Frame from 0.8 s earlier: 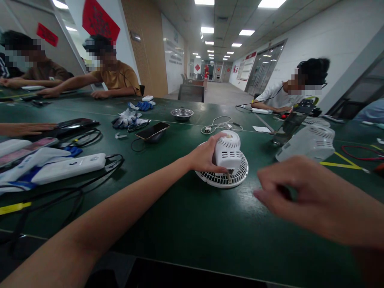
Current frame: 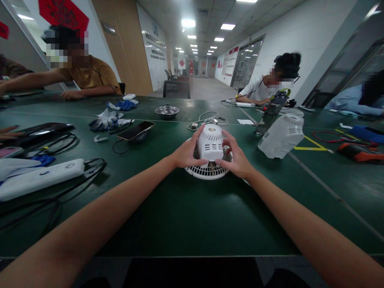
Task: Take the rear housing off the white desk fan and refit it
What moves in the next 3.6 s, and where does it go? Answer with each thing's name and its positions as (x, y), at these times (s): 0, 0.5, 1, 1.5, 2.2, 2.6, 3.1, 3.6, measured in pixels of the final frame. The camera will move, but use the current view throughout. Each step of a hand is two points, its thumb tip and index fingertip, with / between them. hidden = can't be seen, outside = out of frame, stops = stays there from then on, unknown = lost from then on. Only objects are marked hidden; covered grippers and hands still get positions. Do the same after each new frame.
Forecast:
white fan grille with motor: (208, 164) (209, 162) (205, 167) (204, 168) (202, 171) (202, 170) (210, 163) (209, 168)
small white vented rear housing: (211, 143) (218, 142) (216, 146) stops
left hand: (207, 164)/(203, 124) (208, 156)/(204, 124) (211, 152)/(208, 139) (211, 151)/(208, 140) (209, 160)/(212, 144) (207, 161)/(213, 144) (205, 151)/(213, 124) (212, 165)/(217, 131)
right hand: (216, 162)/(223, 131) (229, 154)/(228, 132) (219, 161)/(223, 136) (221, 158)/(223, 136) (217, 160)/(221, 136) (217, 160)/(220, 136) (222, 157)/(226, 130) (223, 162)/(222, 134)

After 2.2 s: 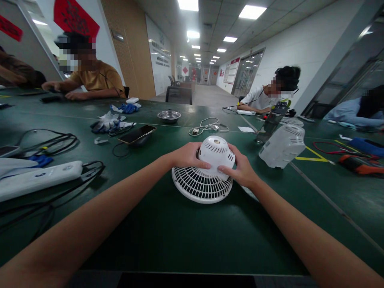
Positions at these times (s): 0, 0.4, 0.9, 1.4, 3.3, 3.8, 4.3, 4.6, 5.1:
white fan grille with motor: (202, 178) (203, 178) (210, 171) (210, 175) (210, 165) (214, 149) (211, 154) (206, 153) (202, 151)
small white vented rear housing: (216, 156) (216, 155) (219, 153) (217, 154) (222, 149) (233, 148) (243, 148) (248, 148) (250, 152)
left hand: (210, 167)/(213, 151) (207, 168)/(214, 151) (206, 158)/(215, 132) (213, 173)/(219, 138) (188, 148)/(190, 150) (196, 145)/(193, 139) (196, 143)/(194, 145) (193, 144)/(191, 144) (189, 144)/(189, 144)
right hand: (218, 168)/(222, 143) (218, 168)/(221, 143) (223, 165)/(228, 138) (224, 170)/(223, 141) (221, 164)/(235, 133) (232, 148)/(218, 154) (231, 151)/(233, 145) (246, 155)/(255, 141) (274, 150)/(297, 146)

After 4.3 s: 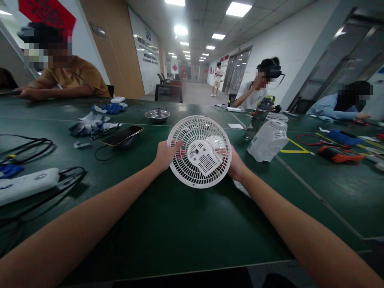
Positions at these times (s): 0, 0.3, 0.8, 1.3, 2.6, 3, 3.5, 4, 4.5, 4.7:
white fan grille with motor: (199, 152) (195, 151) (191, 149) (192, 150) (192, 150) (192, 150) (194, 151) (189, 144) (198, 150) (192, 163)
small white vented rear housing: (231, 144) (236, 144) (238, 148) (238, 148) hidden hidden (224, 143) (216, 141) stops
large white plastic fan body: (268, 139) (268, 139) (269, 138) (282, 120) (267, 135) (268, 132) (262, 139) stops
left hand: (184, 142)/(182, 144) (180, 143)/(179, 143) (178, 143)/(177, 143) (178, 142)/(178, 143) (178, 143)/(178, 143) (178, 143)/(178, 143) (178, 139)/(178, 143) (167, 133)/(170, 140) (172, 138)/(176, 139) (171, 139)/(176, 143)
right hand: (218, 148)/(221, 142) (234, 151)/(242, 137) (260, 144)/(281, 139) (262, 132)/(282, 130) (265, 136)/(284, 129) (265, 136)/(289, 126) (219, 151)/(229, 145) (210, 148)/(199, 153) (214, 148)/(217, 143) (207, 160)/(212, 146)

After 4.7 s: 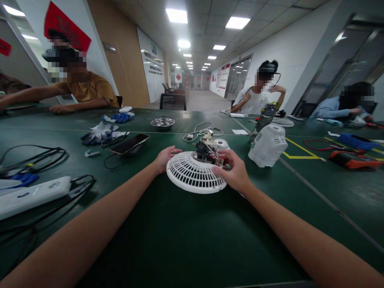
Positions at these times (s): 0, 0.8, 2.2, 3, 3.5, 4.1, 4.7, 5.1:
white fan grille with motor: (197, 170) (196, 175) (196, 175) (198, 174) (199, 177) (198, 183) stops
small white vented rear housing: (221, 147) (222, 150) (225, 152) (222, 148) (209, 159) stops
left hand: (177, 147)/(182, 150) (184, 152)/(183, 152) (184, 152)/(182, 152) (184, 153)/(182, 154) (189, 148)/(196, 151) (200, 172)/(200, 153) (204, 173)/(202, 158) (203, 172)/(199, 159)
right hand: (213, 168)/(218, 153) (223, 159)/(231, 144) (239, 151)/(232, 152) (235, 149)/(231, 146) (217, 168)/(222, 144) (215, 172)/(216, 151) stops

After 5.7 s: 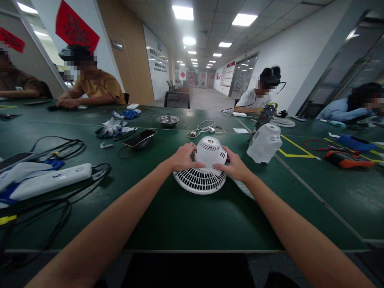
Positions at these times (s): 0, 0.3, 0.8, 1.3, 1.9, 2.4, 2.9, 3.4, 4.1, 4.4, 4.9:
white fan grille with motor: (200, 174) (200, 174) (200, 172) (206, 170) (206, 171) (206, 167) (204, 162) (207, 149) (203, 153) (201, 153) (199, 152)
small white vented rear housing: (211, 154) (210, 154) (210, 153) (210, 152) (208, 152) (210, 152) (213, 149) (225, 138) (236, 146) (240, 149) (240, 153)
left hand: (204, 166)/(201, 153) (205, 164)/(201, 153) (202, 165)/(203, 150) (203, 169)/(206, 136) (203, 168)/(206, 140) (204, 165)/(203, 137) (187, 146)/(186, 152) (183, 138)/(187, 140) (192, 146)/(190, 147) (190, 146)/(188, 147) (189, 147)/(187, 149)
right hand: (214, 166)/(216, 147) (213, 165)/(215, 146) (212, 166)/(217, 143) (217, 169)/(217, 140) (217, 170)/(215, 142) (212, 168)/(218, 139) (221, 163)/(222, 139) (224, 151)/(230, 141) (223, 150)/(225, 146) (238, 153)/(246, 142) (257, 151)/(277, 144)

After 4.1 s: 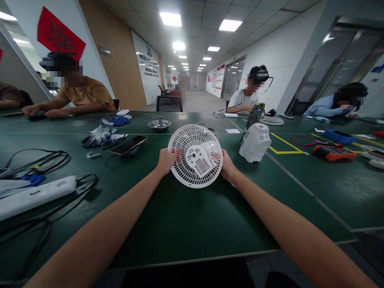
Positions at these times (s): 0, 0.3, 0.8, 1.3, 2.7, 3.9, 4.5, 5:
small white vented rear housing: (227, 147) (231, 149) (231, 153) (231, 153) hidden (223, 147) (218, 149) (218, 148)
large white plastic fan body: (255, 142) (255, 142) (255, 141) (251, 128) (259, 137) (256, 143) stops
left hand: (183, 149)/(181, 151) (181, 150)/(179, 151) (180, 151)/(178, 153) (181, 151)/(179, 152) (181, 151)/(180, 152) (181, 151)/(179, 151) (179, 151)/(175, 147) (176, 146)/(174, 143)
right hand: (214, 152)/(216, 148) (229, 154)/(237, 142) (248, 150)/(266, 142) (241, 141)/(257, 134) (256, 140)/(271, 137) (222, 153)/(231, 146) (220, 151)/(224, 149) (206, 154)/(199, 161)

